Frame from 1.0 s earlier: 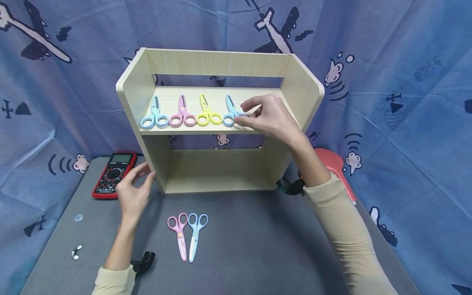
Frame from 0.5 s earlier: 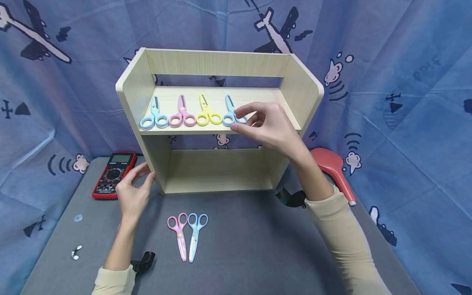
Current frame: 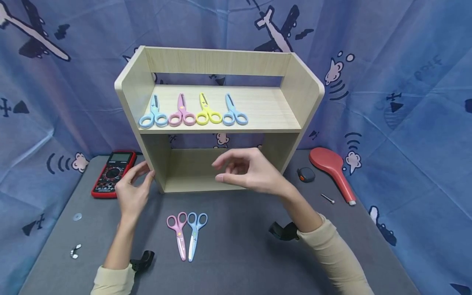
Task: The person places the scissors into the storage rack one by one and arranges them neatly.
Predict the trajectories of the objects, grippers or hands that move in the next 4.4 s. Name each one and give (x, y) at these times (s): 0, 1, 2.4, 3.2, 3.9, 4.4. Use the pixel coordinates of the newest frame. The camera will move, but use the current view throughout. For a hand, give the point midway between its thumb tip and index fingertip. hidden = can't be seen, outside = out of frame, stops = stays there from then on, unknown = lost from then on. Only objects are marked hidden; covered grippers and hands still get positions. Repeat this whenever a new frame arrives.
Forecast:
light blue scissors: (195, 231) (195, 232) (204, 238) (220, 196) (256, 101) (258, 103)
right hand: (225, 174) (201, 219) (213, 231) (238, 198) (269, 112) (267, 107)

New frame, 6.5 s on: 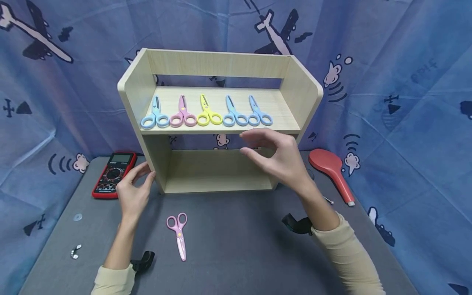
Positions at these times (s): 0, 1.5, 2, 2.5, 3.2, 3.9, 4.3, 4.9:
pink scissors: (179, 233) (178, 232) (183, 239) (191, 241) (205, 231) (268, 126) (283, 114) (286, 113)
right hand: (251, 145) (184, 221) (193, 228) (201, 237) (220, 228) (282, 133) (295, 122) (293, 119)

